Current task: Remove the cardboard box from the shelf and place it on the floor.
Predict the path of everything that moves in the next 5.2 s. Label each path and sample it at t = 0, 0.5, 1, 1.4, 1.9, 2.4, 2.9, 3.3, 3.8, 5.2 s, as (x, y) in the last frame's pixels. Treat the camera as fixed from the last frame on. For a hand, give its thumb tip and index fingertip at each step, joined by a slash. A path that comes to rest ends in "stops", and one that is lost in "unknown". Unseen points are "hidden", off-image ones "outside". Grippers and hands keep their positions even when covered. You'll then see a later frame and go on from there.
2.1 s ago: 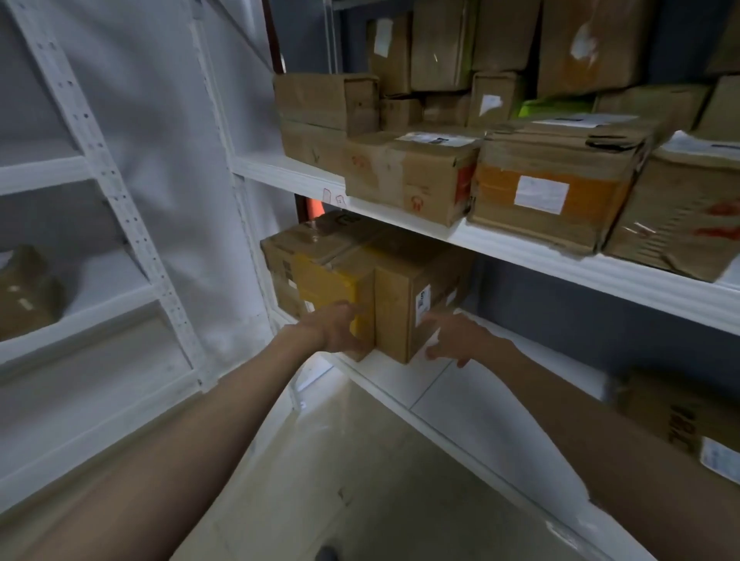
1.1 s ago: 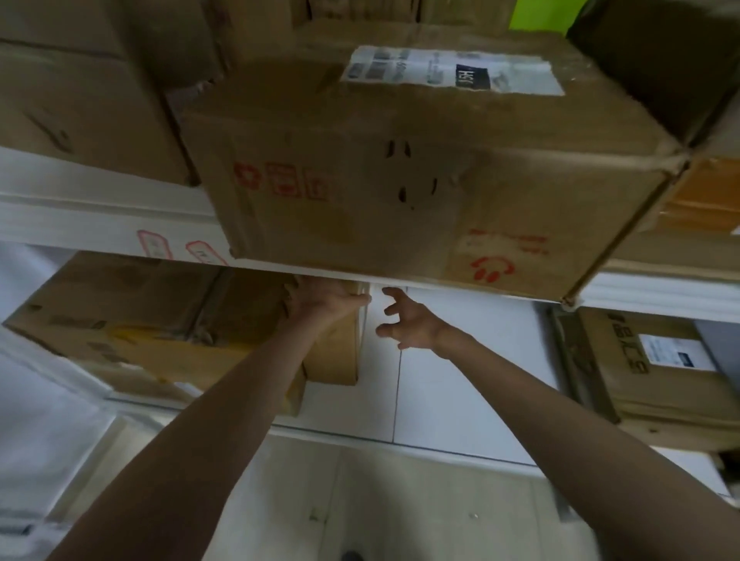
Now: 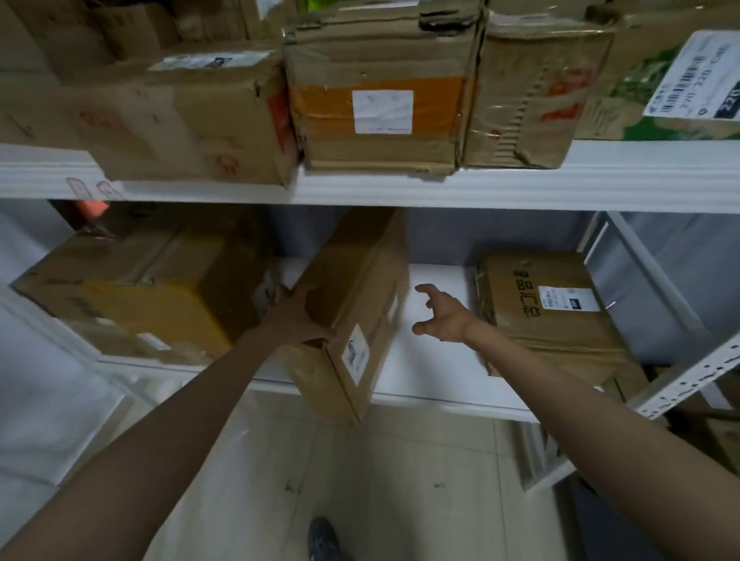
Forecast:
flat cardboard box with black Chinese lettering: (350, 310) (356, 317) (340, 312) (335, 319) (352, 332) (393, 394) (387, 441) (390, 521) outside outside
left hand: (337, 336)/(315, 282) (332, 355)/(317, 295) (293, 326)/(276, 275) (276, 315)/(260, 279) (289, 337)/(276, 299) (345, 435)/(318, 373) (323, 555)/(299, 451) outside outside outside
right hand: (411, 328)/(417, 287) (410, 358)/(415, 317) (351, 385)/(372, 383) (334, 395)/(355, 399) (357, 426)/(375, 423) (430, 547)/(442, 528) outside outside outside outside

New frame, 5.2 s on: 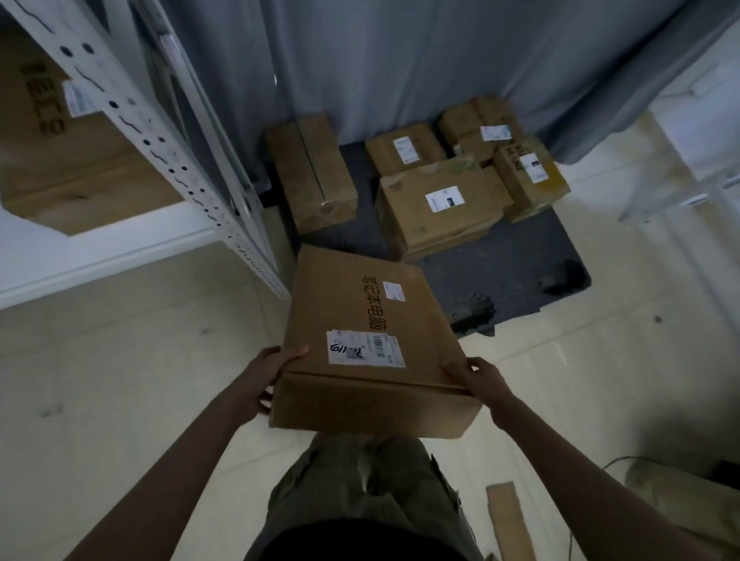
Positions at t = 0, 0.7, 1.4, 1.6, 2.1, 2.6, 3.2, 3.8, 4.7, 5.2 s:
flat cardboard box with black Chinese lettering: (370, 341) (353, 272) (349, 267) (349, 281) stops
left hand: (311, 347)/(297, 351) (330, 295)/(315, 300) (347, 317)/(333, 309) (346, 305)/(334, 292) (187, 322)/(169, 287) outside outside unknown
right hand: (443, 361)/(457, 363) (407, 281)/(414, 273) (388, 295)/(389, 287) (388, 272)/(383, 267) (244, 240)/(231, 228) outside outside outside outside outside

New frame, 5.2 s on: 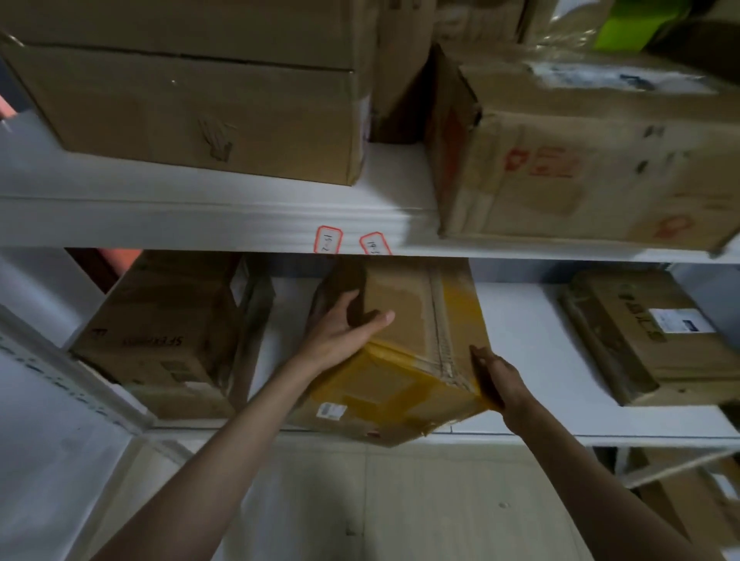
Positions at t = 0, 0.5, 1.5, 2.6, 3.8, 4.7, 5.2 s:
cardboard box with yellow tape: (393, 353) (449, 362) (528, 404) outside outside outside outside
left hand: (391, 311)/(365, 288) (424, 364)/(383, 338) (472, 420)/(441, 401) outside outside outside outside
right hand: (473, 348)/(468, 361) (561, 394)/(547, 416) (665, 504)/(645, 507) unknown

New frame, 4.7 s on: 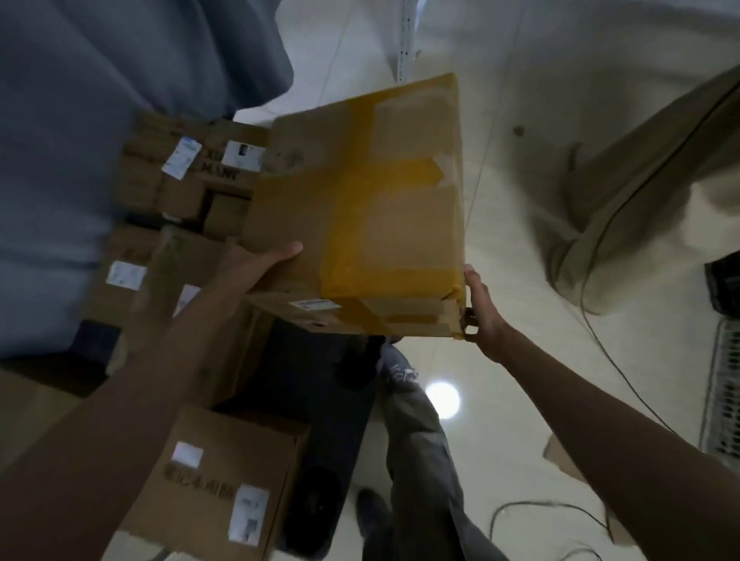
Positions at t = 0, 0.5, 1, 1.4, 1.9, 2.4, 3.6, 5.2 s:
cardboard box with yellow tape: (358, 211) (373, 194) (358, 196) (354, 192) (363, 197) stops
left hand: (302, 240)/(263, 232) (340, 203)/(299, 191) (319, 214)/(278, 197) (322, 240)/(284, 213) (200, 432)/(169, 371) outside unknown
right hand: (468, 261)/(457, 274) (435, 238)/(421, 248) (410, 240)/(399, 249) (420, 250)/(420, 257) (339, 361)/(339, 332) outside unknown

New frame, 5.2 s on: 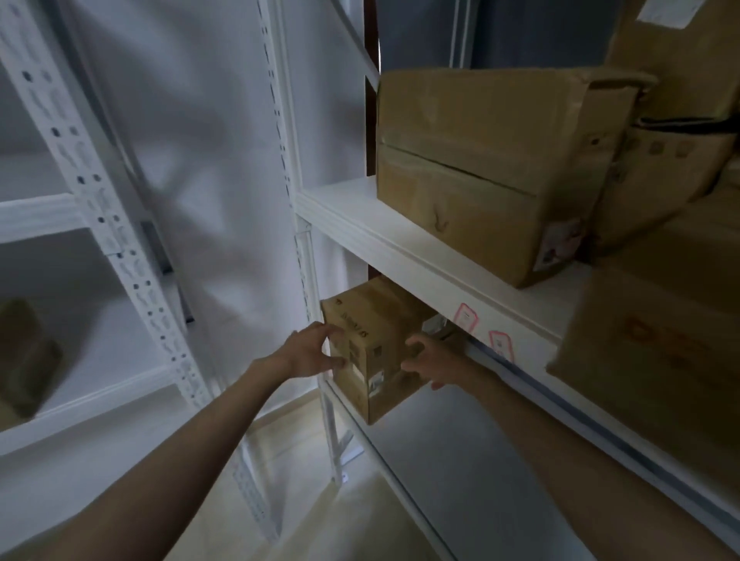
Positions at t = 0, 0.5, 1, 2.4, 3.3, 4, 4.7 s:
SF Express cardboard box with clear tape: (382, 345) (370, 355) (387, 377) (470, 461) outside hidden hidden
left hand: (348, 360)/(344, 333) (359, 304)/(361, 287) (389, 318)/(388, 312) (422, 403)/(404, 384) (463, 540)/(484, 535) unknown

